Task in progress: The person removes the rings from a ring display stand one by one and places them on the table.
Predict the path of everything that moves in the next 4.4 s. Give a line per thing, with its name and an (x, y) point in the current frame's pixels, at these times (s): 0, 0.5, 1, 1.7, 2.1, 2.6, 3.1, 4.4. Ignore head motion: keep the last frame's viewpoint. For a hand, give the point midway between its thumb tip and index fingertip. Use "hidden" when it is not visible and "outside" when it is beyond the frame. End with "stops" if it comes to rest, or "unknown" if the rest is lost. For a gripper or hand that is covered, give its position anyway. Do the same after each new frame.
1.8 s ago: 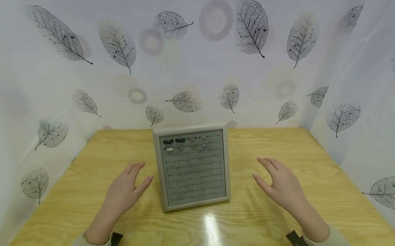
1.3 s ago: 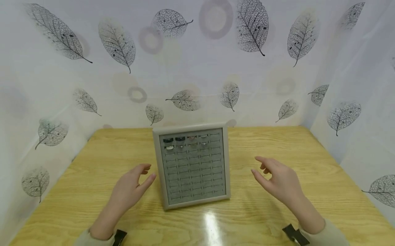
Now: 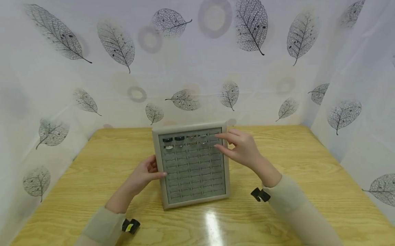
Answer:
silver ring: (203, 136) (203, 136) (203, 136) (202, 136) (201, 136) (201, 137) (203, 136) (238, 145)
right hand: (214, 142) (204, 138) (202, 137) (202, 137) (202, 136) (202, 136) (204, 136) (239, 148)

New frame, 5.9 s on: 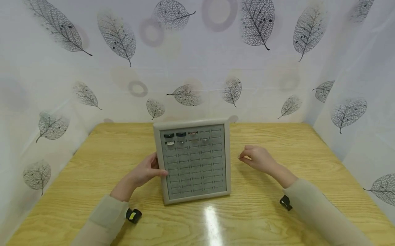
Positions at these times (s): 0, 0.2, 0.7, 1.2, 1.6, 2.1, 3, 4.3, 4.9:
silver ring: (239, 158) (238, 160) (239, 164) stops
right hand: (240, 160) (239, 163) (240, 167) (240, 169) (240, 168) (242, 161) (243, 154) (210, 143) (205, 142)

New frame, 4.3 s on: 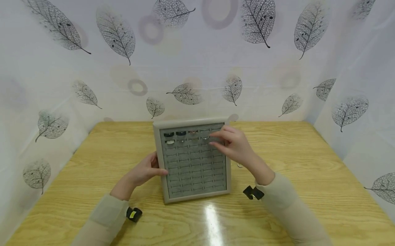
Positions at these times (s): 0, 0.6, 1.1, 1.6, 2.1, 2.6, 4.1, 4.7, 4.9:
thin shiny ring with stone: (206, 139) (206, 139) (205, 139) (204, 139) (204, 139) (207, 140) (231, 151) (244, 154) (247, 157)
right hand: (210, 142) (205, 141) (204, 140) (204, 139) (206, 140) (208, 144) (231, 156) (244, 159) (248, 160)

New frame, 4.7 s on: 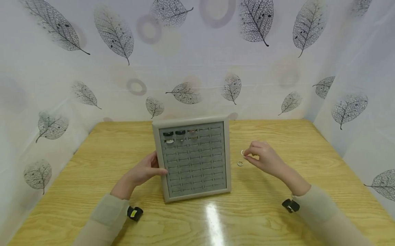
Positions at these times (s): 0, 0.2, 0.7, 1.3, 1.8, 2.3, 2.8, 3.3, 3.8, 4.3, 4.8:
thin shiny ring with stone: (243, 152) (247, 155) (248, 160) (249, 163) (250, 163) (250, 164) (251, 164) (250, 163) hidden hidden hidden
right hand: (244, 157) (247, 158) (249, 162) (251, 164) (252, 165) (252, 165) (253, 165) (252, 164) (246, 160) (240, 155) (230, 148)

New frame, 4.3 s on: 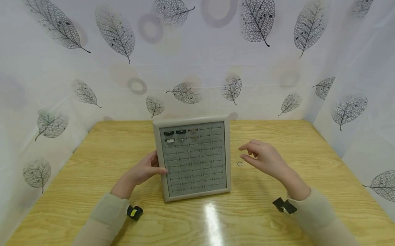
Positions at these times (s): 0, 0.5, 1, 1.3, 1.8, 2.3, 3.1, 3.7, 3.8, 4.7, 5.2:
rose gold ring: (193, 131) (193, 131) (193, 131) (193, 131) (193, 131) (193, 131) (192, 130) (192, 132) (192, 132) (199, 136) (219, 141)
right hand: (241, 155) (230, 148) (219, 144) (212, 141) (201, 135) (194, 131) (193, 131) (194, 132) (194, 133) (201, 140) (221, 146)

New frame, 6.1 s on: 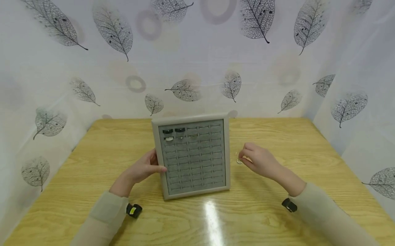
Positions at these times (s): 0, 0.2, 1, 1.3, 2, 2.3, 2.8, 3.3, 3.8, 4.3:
rose gold ring: (238, 156) (238, 160) (240, 169) stops
right hand: (240, 160) (240, 164) (242, 174) (243, 174) (242, 174) (244, 168) (242, 160) (230, 152) (218, 146) (207, 143)

